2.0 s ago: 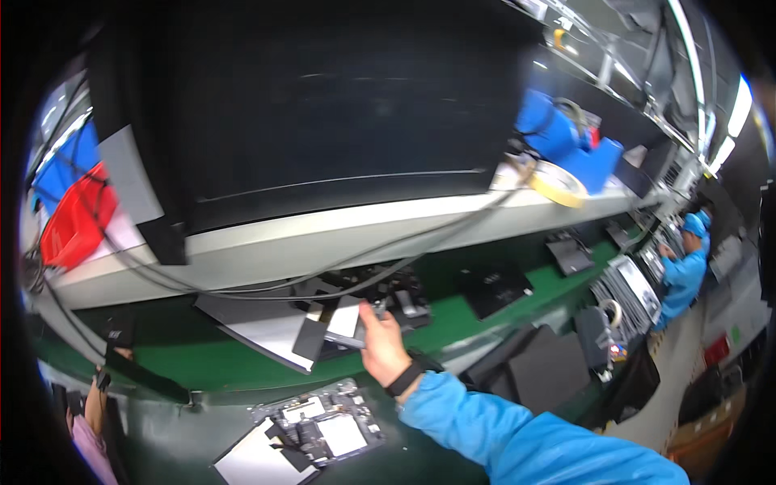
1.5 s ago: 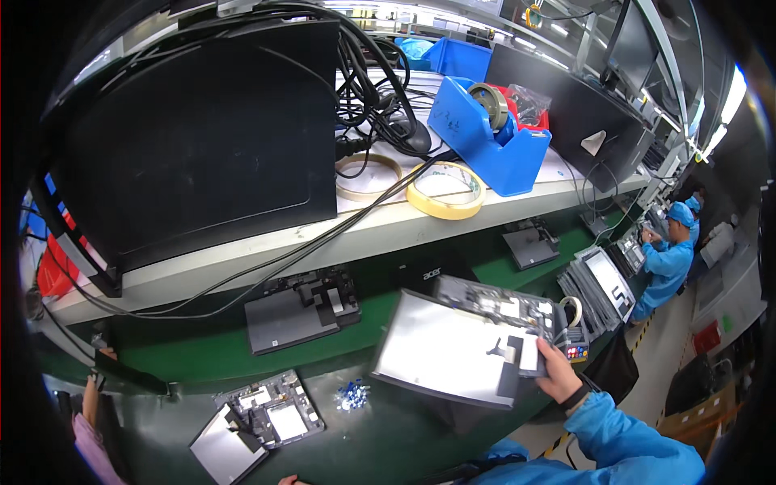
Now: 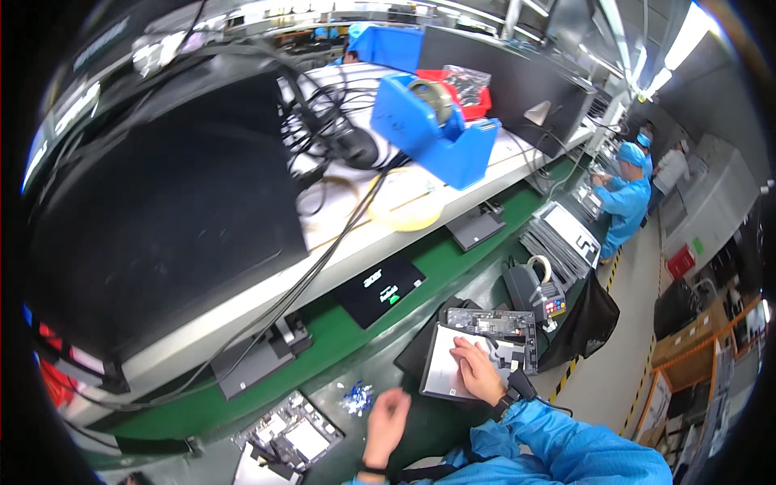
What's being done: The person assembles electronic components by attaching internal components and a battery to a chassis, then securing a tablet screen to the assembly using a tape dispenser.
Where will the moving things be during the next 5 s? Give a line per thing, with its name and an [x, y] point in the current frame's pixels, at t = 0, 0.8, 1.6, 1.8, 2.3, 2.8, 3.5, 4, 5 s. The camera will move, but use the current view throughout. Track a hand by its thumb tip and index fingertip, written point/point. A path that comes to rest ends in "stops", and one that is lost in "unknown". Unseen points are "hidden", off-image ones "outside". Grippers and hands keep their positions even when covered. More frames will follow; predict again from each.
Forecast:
tablet assembly (screen and chassis): [479, 352] [487, 345] [487, 341] [494, 342] [477, 344] [477, 350] [455, 362] stops
tablet assembly (screen and chassis): [285, 445] [285, 445] [285, 445] [285, 445] [285, 445] [285, 445] [302, 450] [306, 454] [308, 452]
left hand: [408, 400]/[400, 393] [448, 353]/[432, 340] [456, 356]/[433, 351] [465, 372]/[443, 369] [454, 378]/[430, 382] [449, 385]/[436, 387] outside [259, 469]/[261, 467] [273, 471]/[270, 472]
right hand: [464, 362]/[455, 352] [525, 335]/[529, 333] [526, 325]/[533, 321] [526, 315]/[530, 309] [500, 312]/[505, 295] [508, 309]/[513, 296] [289, 462]/[302, 454] [305, 457]/[309, 452] [314, 457]/[319, 452]

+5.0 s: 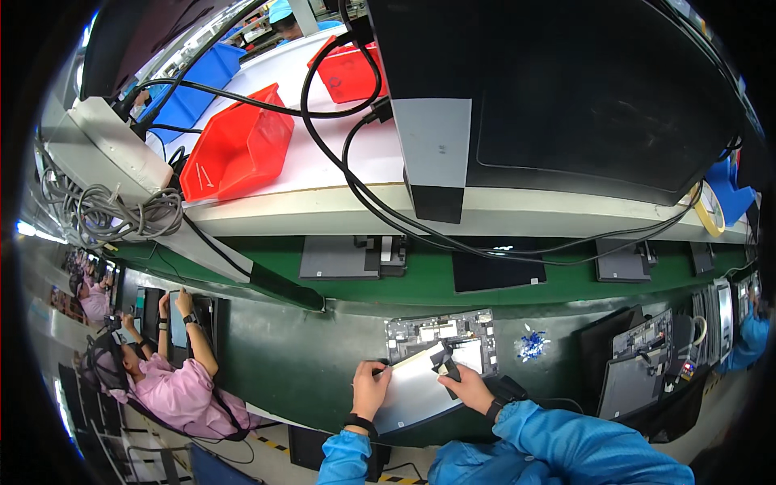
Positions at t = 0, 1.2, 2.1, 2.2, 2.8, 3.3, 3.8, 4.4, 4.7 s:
tablet assembly (screen and chassis): [430, 370] [426, 373] [444, 354] [443, 354] [410, 369] stops
tablet assembly (screen and chassis): [352, 257] [352, 257] [352, 257] [352, 257] [352, 257] [352, 257] [216, 253] [401, 248] [444, 344]
left hand: [387, 371]/[383, 370] [510, 369]/[504, 371] [457, 389]/[459, 366] [454, 390]/[449, 368] [359, 388]/[344, 386] [350, 394]/[333, 388] [352, 395]/[336, 389] [352, 393]/[335, 386] [362, 398]/[359, 390]
right hand: [440, 379]/[445, 376] [432, 380]/[432, 380] [481, 338]/[491, 326] [481, 337]/[495, 325] [410, 290]/[419, 286] [315, 247]/[334, 250] [316, 250]/[321, 244] [462, 257]/[462, 255] [504, 339]/[506, 332]

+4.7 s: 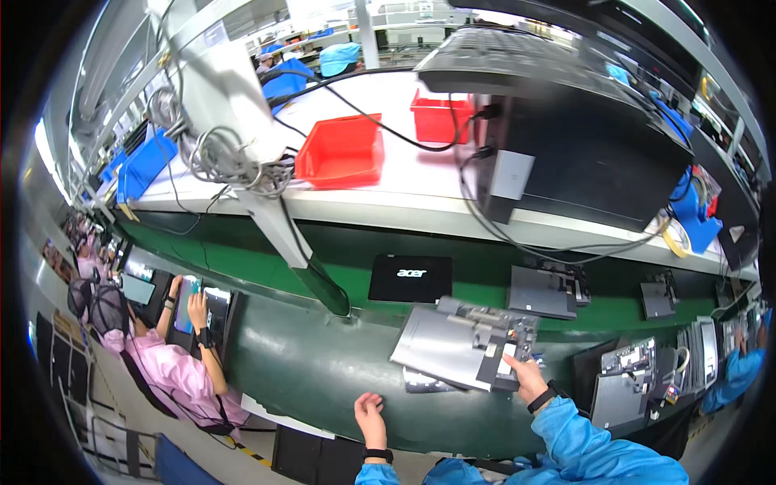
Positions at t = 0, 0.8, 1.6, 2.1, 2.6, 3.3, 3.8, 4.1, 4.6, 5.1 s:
tablet assembly (screen and chassis): [464, 344] [439, 379] [439, 382] [433, 379] [411, 367] [412, 388] [461, 372] [453, 369] stops
left hand: [373, 400]/[369, 393] [401, 379]/[393, 371] [422, 366]/[415, 365] [426, 363]/[423, 361] [524, 365]/[522, 363] [363, 383]/[362, 376] [479, 334]/[465, 339] [430, 364]/[418, 361] [410, 372]/[403, 374] [410, 372]/[404, 373]
right hand: [509, 354]/[511, 349] [476, 387]/[475, 387] [477, 385]/[476, 384] [472, 385]/[475, 387] [450, 401]/[451, 390] [442, 389]/[433, 397] [519, 344]/[506, 348] [507, 348]/[506, 353] [504, 345]/[506, 348] [504, 345]/[511, 347]

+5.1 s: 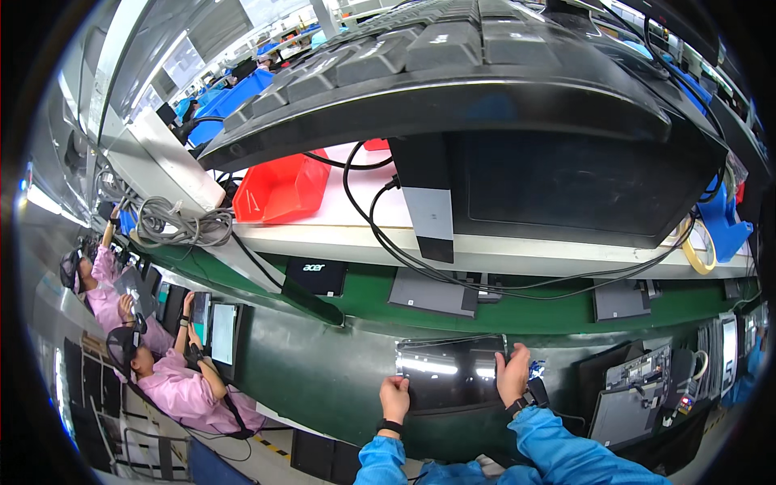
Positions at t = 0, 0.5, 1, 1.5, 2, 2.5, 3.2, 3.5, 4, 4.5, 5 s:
tablet assembly (screen and chassis): [441, 292] [441, 292] [441, 292] [441, 292] [373, 284] [371, 353] [429, 409] [437, 419] [465, 430] [488, 424] [534, 400]
left hand: [406, 379]/[400, 381] [406, 377]/[401, 380] [405, 376]/[396, 380] [378, 417]/[370, 412] outside [357, 450]/[361, 445] [382, 423]/[386, 416] [378, 401]/[368, 391] [404, 379]/[403, 380] [410, 381]/[403, 379] [476, 378]/[474, 377]
right hand: [501, 353]/[510, 355] [499, 352]/[508, 357] [495, 365]/[503, 368] [462, 282]/[472, 282] [444, 277]/[445, 275] [500, 297]/[497, 298] [491, 391]/[503, 387] [474, 394]/[471, 395] [472, 394]/[469, 397] stops

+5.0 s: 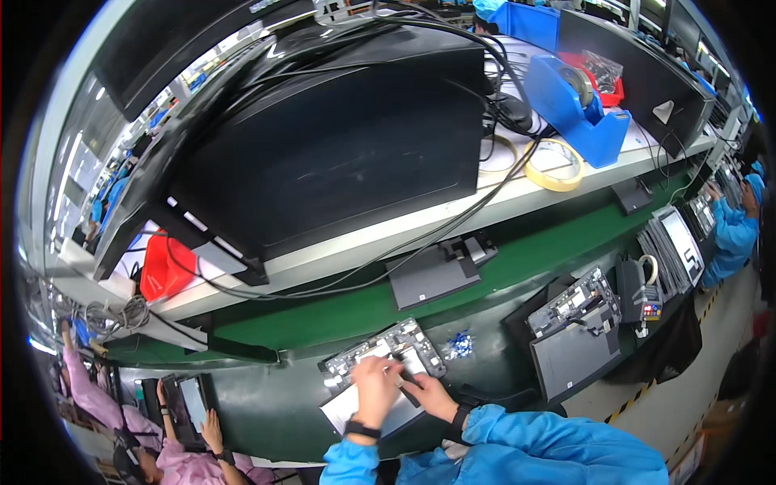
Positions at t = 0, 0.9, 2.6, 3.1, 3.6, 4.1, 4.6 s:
tablet assembly (screen and chassis): [440, 272] [440, 272] [440, 272] [440, 272] [440, 272] [440, 272] [321, 305]
left hand: [397, 369]/[394, 368] [459, 387]/[446, 391] [356, 399]/[352, 403] [357, 398]/[354, 401] [350, 402]/[344, 404] [358, 455]/[348, 450] outside
right hand: [406, 385]/[408, 387] [410, 379]/[402, 384] [418, 344]/[432, 330] [422, 342]/[432, 328] [413, 351]/[422, 337] [402, 277]/[414, 267] [394, 276]/[397, 263]

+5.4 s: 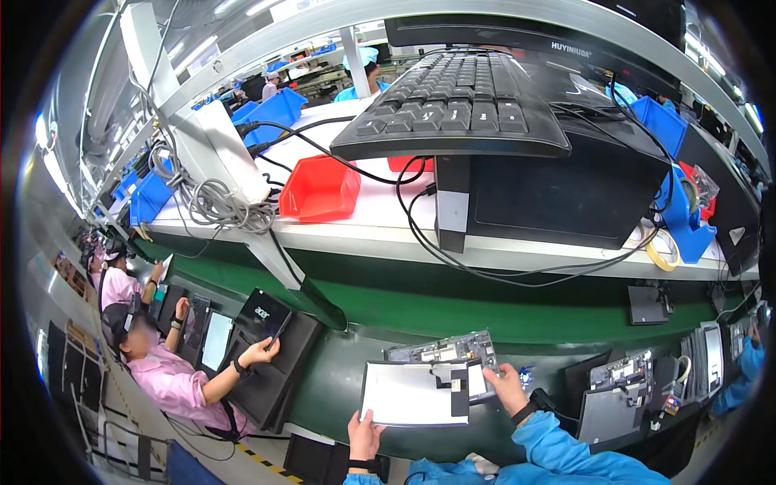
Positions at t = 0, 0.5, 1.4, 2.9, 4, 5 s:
tablet assembly (screen and chassis): [428, 381] [436, 390] [462, 393] [464, 366] [502, 355] [440, 365]
left hand: [369, 410]/[373, 405] [372, 418]/[363, 408] [403, 384]/[395, 384] [512, 369]/[512, 365] [443, 348]/[435, 346] [403, 393]/[391, 393]
right hand: [486, 371]/[492, 370] [463, 398]/[463, 397] [461, 400]/[459, 402] [442, 402]/[437, 395] [507, 361]/[486, 366] [479, 372]/[497, 353]

